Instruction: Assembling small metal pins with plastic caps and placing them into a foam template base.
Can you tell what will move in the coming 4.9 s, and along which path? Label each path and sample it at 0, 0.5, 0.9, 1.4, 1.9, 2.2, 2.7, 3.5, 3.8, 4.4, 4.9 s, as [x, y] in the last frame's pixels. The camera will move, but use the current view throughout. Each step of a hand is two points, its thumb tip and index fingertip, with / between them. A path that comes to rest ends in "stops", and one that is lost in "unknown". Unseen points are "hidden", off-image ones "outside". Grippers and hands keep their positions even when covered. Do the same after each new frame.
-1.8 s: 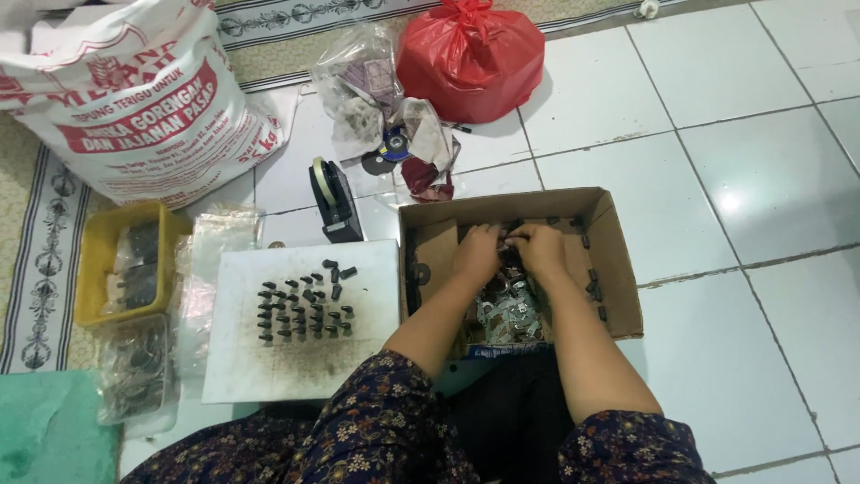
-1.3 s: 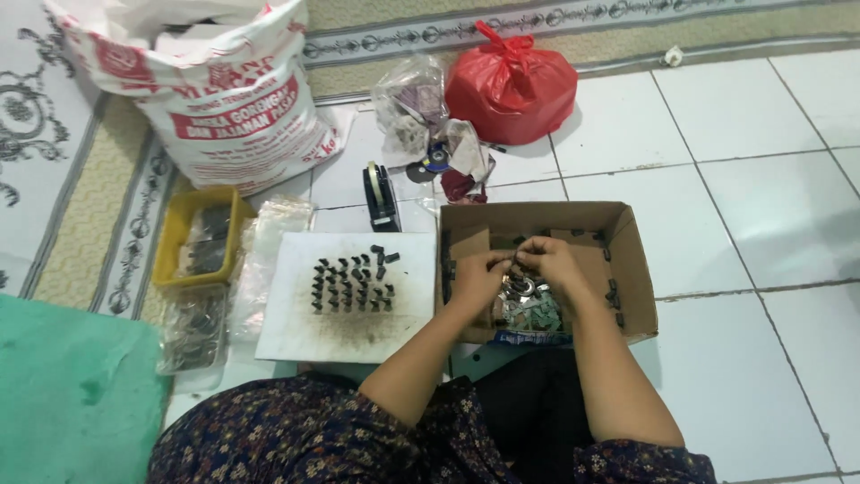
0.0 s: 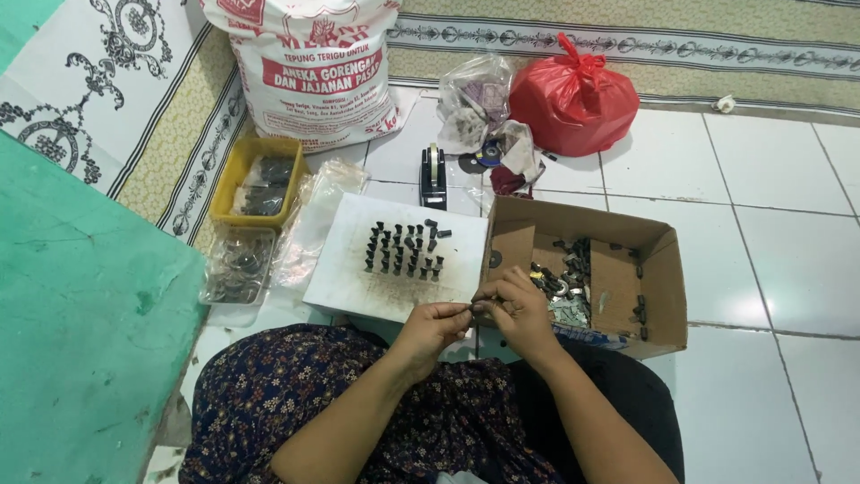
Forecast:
small black capped pin: [474, 308] [479, 316] [481, 321] [473, 307] [455, 254] [455, 257] [469, 250] [440, 262] stops
small black capped pin: hidden hidden hidden hidden hidden hidden hidden hidden hidden [542, 252] [487, 311]
left hand: [471, 311]/[475, 310] [474, 321]/[477, 315] [475, 323]/[479, 318] [470, 310]/[472, 306] [429, 263]/[430, 252] [446, 251]/[446, 241] [471, 244]/[471, 233] [609, 257]/[614, 246] [606, 260]/[608, 249] [538, 258]/[536, 249] [486, 318]/[482, 316]
right hand: [475, 297]/[476, 301] [481, 315]/[482, 311] [479, 323]/[484, 318] [472, 309]/[475, 302] [463, 256]/[464, 247] [452, 258]/[452, 250] [461, 254]/[462, 246] [616, 253]/[627, 253] [620, 252]/[629, 253] [550, 252]/[547, 247] [492, 310]/[490, 309]

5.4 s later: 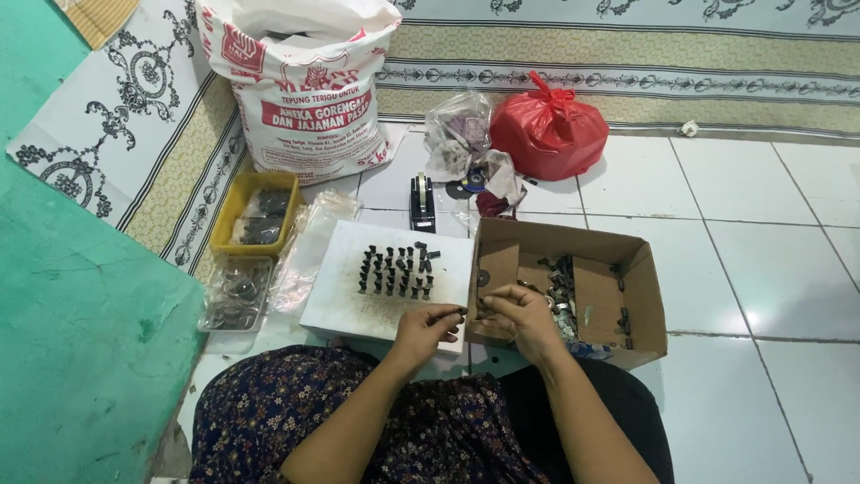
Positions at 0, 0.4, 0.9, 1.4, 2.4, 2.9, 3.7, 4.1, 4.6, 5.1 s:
small black capped pin: [462, 312] [458, 312] [461, 319] [464, 336] [441, 286] [443, 284] stops
small black capped pin: hidden hidden hidden hidden hidden hidden hidden hidden [567, 278] [543, 262]
left hand: [459, 319]/[458, 309] [457, 314]/[457, 307] [453, 323]/[454, 315] [458, 336]/[461, 331] [432, 292]/[428, 282] [466, 270]/[467, 261] [603, 301]/[603, 306] [587, 306]/[592, 306] [571, 285]/[565, 276] [551, 269]/[549, 263]
right hand: [486, 301]/[485, 296] [467, 313]/[469, 300] [469, 323]/[463, 313] [468, 343]/[467, 329] [446, 289]/[445, 281] [481, 282]/[476, 264] [612, 308]/[610, 310] [610, 303]/[607, 306] [585, 282]/[598, 265] [552, 263]/[551, 253]

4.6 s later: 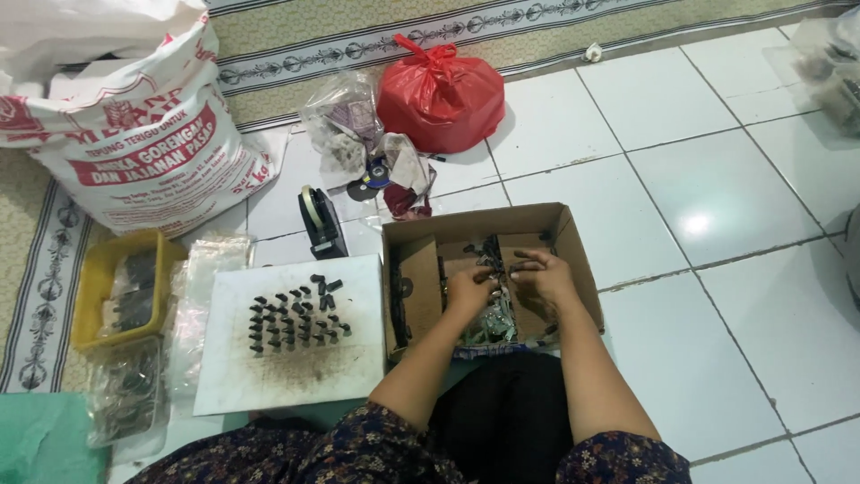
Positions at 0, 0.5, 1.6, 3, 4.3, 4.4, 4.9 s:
small black capped pin: [492, 274] [457, 270] [434, 302] [425, 322] [436, 338] [436, 338] [434, 326]
left hand: [496, 283]/[490, 271] [466, 277]/[465, 269] [438, 311]/[436, 298] [422, 333]/[419, 322] [431, 346]/[431, 339] [435, 347]/[435, 341] [422, 334]/[422, 327]
right hand: [506, 280]/[519, 253] [466, 270]/[463, 258] [478, 317]/[478, 309] [431, 327]/[432, 311] [436, 344]/[436, 332] [434, 347]/[434, 334] [431, 329]/[434, 324]

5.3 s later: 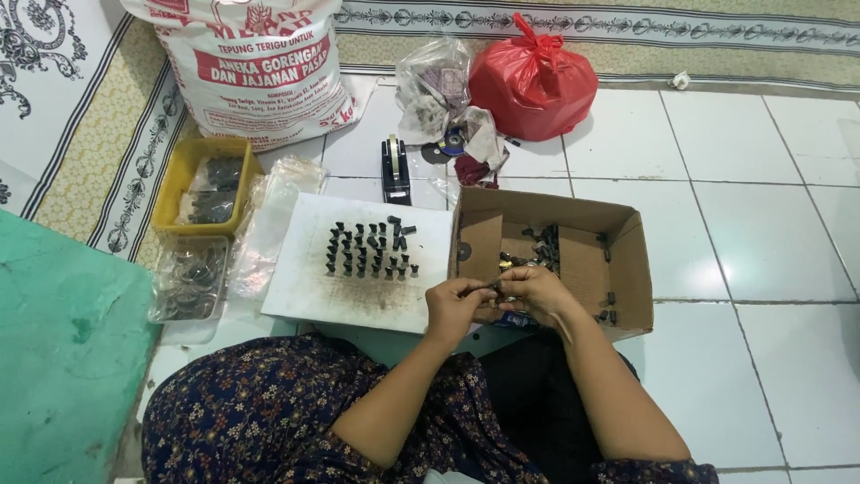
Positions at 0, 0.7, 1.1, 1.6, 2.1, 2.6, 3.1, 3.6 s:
small black capped pin: [494, 285] [488, 285] [458, 247] [422, 256] [439, 245] [417, 257] stops
left hand: [492, 292]/[490, 287] [484, 288]/[484, 283] [454, 247]/[457, 243] [403, 254]/[407, 241] [420, 249]/[425, 237] [523, 268]/[524, 259] [513, 268]/[512, 268] [528, 254]/[526, 247]
right hand: [493, 286]/[494, 284] [488, 286]/[488, 285] [455, 253]/[459, 242] [429, 259]/[423, 248] [442, 255]/[432, 235] [559, 246]/[561, 236] [538, 262]/[534, 254] [528, 256]/[528, 254]

